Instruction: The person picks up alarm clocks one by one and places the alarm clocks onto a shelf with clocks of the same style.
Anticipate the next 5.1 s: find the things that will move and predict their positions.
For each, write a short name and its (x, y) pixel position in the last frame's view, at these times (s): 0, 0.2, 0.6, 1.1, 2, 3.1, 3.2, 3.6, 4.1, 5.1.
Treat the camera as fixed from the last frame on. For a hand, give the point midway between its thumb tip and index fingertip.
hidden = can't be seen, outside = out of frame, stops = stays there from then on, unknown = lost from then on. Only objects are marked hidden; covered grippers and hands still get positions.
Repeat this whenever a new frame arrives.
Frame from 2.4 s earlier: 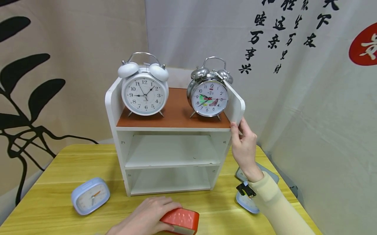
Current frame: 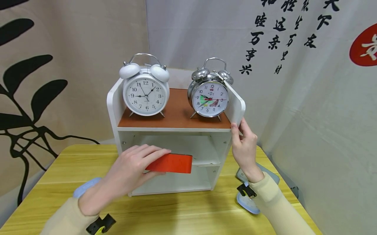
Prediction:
red rectangular alarm clock: (166, 163) (165, 159) (165, 156) (166, 155) (164, 150) (159, 145) (159, 145) (156, 145) (154, 144) (151, 145)
left hand: (164, 163) (164, 159) (165, 156) (165, 154) (166, 147) (158, 139) (157, 139) (155, 139) (153, 137) (149, 137)

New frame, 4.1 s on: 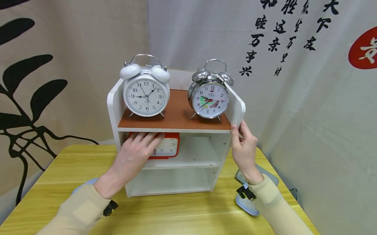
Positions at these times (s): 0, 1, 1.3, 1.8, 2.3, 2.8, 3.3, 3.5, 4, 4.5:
left hand: (153, 137) (148, 137) (148, 137) (148, 137) (152, 141) (154, 148) (133, 146) (123, 138) (105, 117) (110, 111)
right hand: (230, 120) (230, 120) (229, 121) (229, 121) (230, 121) (231, 120) (231, 122) (232, 125) (238, 134) (245, 145)

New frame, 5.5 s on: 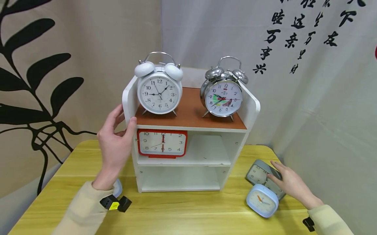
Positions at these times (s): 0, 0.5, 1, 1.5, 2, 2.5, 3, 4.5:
gray rectangular alarm clock: (267, 178) (267, 179) (267, 179) (267, 179) (266, 172) (266, 167) (263, 174) (219, 184)
right hand: (265, 168) (265, 171) (265, 171) (265, 172) (266, 167) (268, 164) (267, 174) (224, 183)

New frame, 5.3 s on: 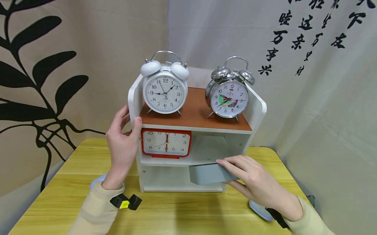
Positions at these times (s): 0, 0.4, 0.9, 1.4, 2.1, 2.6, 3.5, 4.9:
gray rectangular alarm clock: (217, 173) (213, 164) (212, 158) (212, 155) (212, 152) (212, 151) (214, 150) (217, 147)
right hand: (218, 171) (211, 163) (211, 156) (210, 153) (212, 150) (206, 148) (209, 148) (210, 143)

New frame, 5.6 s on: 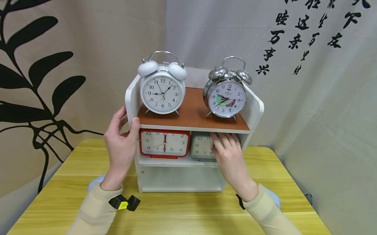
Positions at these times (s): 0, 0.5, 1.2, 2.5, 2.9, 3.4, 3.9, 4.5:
right hand: (208, 141) (207, 140) (204, 145) (225, 169) (235, 172) (241, 174) (247, 177) (252, 187)

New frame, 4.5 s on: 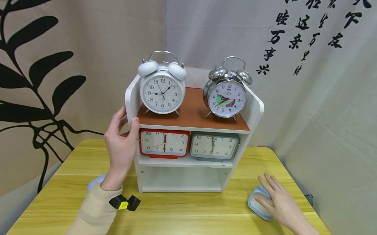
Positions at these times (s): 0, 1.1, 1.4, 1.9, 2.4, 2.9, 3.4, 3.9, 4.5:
small light blue alarm clock: (264, 203) (259, 203) (248, 204) (228, 204) (215, 201) (202, 198) (188, 197) (174, 192) (164, 185)
right hand: (252, 187) (249, 195) (239, 196) (219, 197) (207, 197) (194, 198) (180, 198) (167, 194) (155, 187)

